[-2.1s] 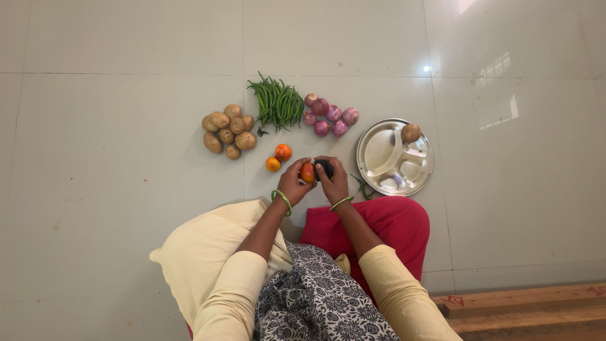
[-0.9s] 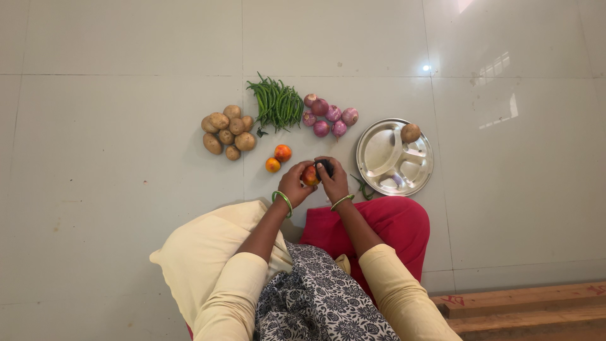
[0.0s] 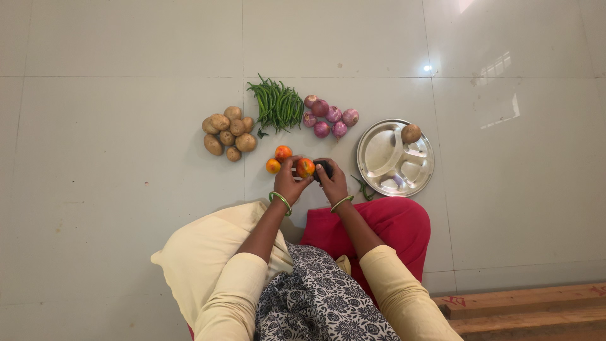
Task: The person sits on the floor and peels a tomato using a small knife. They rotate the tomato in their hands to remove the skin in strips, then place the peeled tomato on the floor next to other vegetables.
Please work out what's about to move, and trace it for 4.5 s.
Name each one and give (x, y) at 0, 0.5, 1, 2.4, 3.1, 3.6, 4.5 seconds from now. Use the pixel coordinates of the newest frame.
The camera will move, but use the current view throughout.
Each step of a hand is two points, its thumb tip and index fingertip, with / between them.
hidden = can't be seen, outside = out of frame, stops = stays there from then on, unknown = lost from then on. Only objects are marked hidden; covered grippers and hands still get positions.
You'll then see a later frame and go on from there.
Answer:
red-orange tomato: (305, 168) (315, 178) (308, 168) (304, 169) (319, 176) (300, 167) (312, 165)
left hand: (313, 178)/(301, 158) (322, 191)/(315, 168) (316, 177)/(302, 159) (312, 176)/(300, 162) (322, 189)/(315, 166) (311, 174)/(298, 157) (311, 174)/(308, 151)

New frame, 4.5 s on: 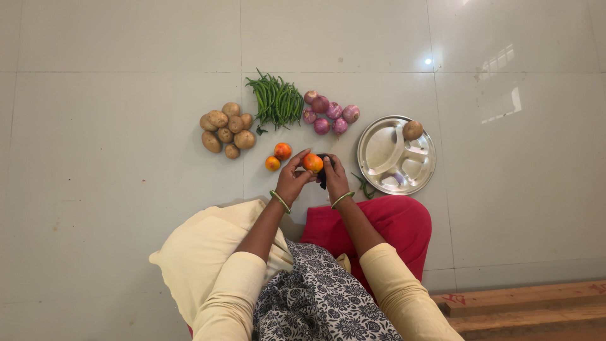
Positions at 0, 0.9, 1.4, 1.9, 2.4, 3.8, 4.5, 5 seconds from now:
left hand: (312, 172)/(309, 148) (315, 179)/(312, 158) (308, 167)/(304, 149) (310, 171)/(302, 150) (319, 178)/(313, 157) (316, 177)/(308, 155) (313, 173)/(302, 154) (321, 180)/(314, 157)
right hand: (327, 157)/(319, 157) (321, 161)/(319, 153) (322, 159)/(317, 156) (315, 165)/(315, 154) (324, 157)/(318, 151) (326, 158)/(316, 154) (312, 168)/(310, 157) (327, 156)/(320, 152)

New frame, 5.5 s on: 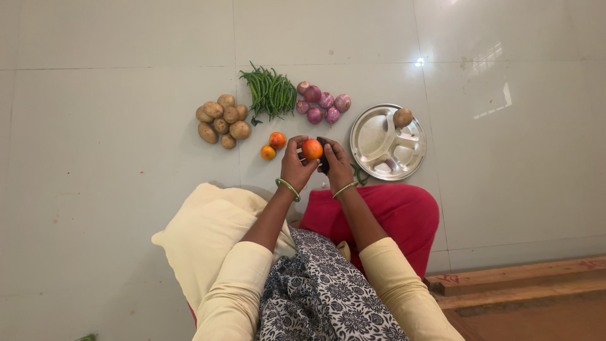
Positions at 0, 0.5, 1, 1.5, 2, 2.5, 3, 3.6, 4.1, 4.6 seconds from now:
red-orange tomato: (312, 150) (310, 158) (302, 149) (302, 160) (303, 154) (301, 154) (308, 153) (297, 156) (309, 159) (299, 157)
small black cloth: (323, 155) (321, 154) (320, 152) (316, 159) (317, 153) (316, 152) (319, 153) (304, 153) (317, 152) (311, 154)
left hand: (319, 160)/(306, 138) (316, 167)/(306, 144) (309, 157)/(303, 146) (307, 171)/(300, 150) (305, 159)/(299, 145) (304, 160)/(299, 147) (308, 161)/(305, 143) (307, 164)/(297, 147) (310, 171)/(306, 149) (304, 161)/(300, 148)
right hand: (328, 145)/(321, 140) (321, 152)/(317, 145) (314, 156)/(313, 142) (317, 155)/(309, 148) (315, 151)/(310, 141) (312, 154)/(309, 141) (321, 146)/(311, 142) (308, 160)/(302, 149) (319, 148)/(311, 146) (310, 157)/(305, 144)

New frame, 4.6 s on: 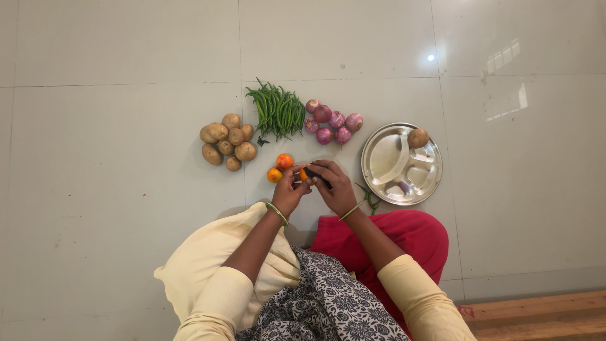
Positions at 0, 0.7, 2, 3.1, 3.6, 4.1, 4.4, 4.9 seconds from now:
right hand: (315, 178)/(310, 166) (328, 166)/(320, 165) (324, 167)/(317, 163) (321, 171)/(317, 162) (322, 168)/(316, 163) (329, 164)/(319, 163) (319, 173)/(318, 160) (323, 167)/(318, 161)

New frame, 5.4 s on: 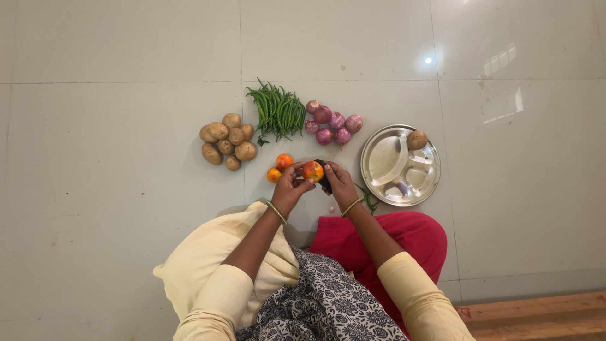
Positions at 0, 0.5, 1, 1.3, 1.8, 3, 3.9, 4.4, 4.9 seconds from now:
red-orange tomato: (312, 171) (304, 176) (317, 190) (316, 176) (305, 184) (307, 182) (303, 181) (308, 178) (304, 183)
left hand: (312, 180)/(308, 163) (314, 184)/(304, 169) (319, 202)/(316, 180) (319, 187)/(310, 166) (316, 193)/(304, 177) (318, 191)/(308, 172) stops
right hand: (328, 166)/(319, 165) (314, 178)/(313, 164) (322, 172)/(316, 173) (328, 167)/(319, 175) (313, 179)/(311, 168) (317, 179)/(314, 166) (316, 179)/(312, 166) (322, 172)/(319, 170) (315, 180)/(316, 171)

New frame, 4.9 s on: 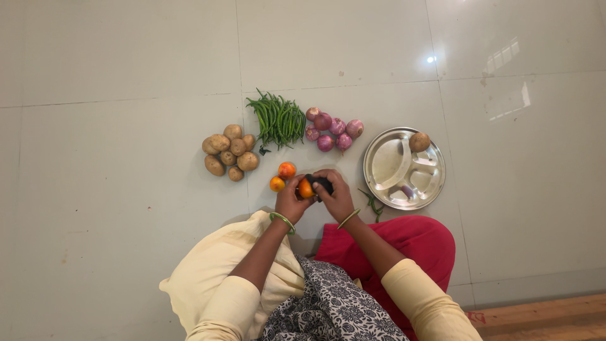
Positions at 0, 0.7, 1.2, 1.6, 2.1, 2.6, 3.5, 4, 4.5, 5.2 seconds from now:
red-orange tomato: (306, 189) (307, 185) (315, 185) (316, 182) (303, 185) (314, 188) (306, 189) (308, 198) (312, 190) (307, 188)
left hand: (317, 197)/(307, 176) (314, 192)/(306, 177) (317, 193)/(311, 175) (317, 191)/(313, 174) (313, 191)/(306, 175) (317, 200)/(312, 178) (313, 200)/(302, 178) (316, 205)/(305, 191) (319, 204)/(309, 181) (314, 199)/(303, 178)
right hand: (316, 185)/(316, 177) (319, 179)/(317, 175) (325, 175)/(321, 174) (328, 173)/(322, 176) (314, 188)/(312, 177) (323, 176)/(319, 176) (319, 181)/(317, 178) (310, 193)/(310, 185) (320, 179)/(318, 180) (319, 182)/(318, 186)

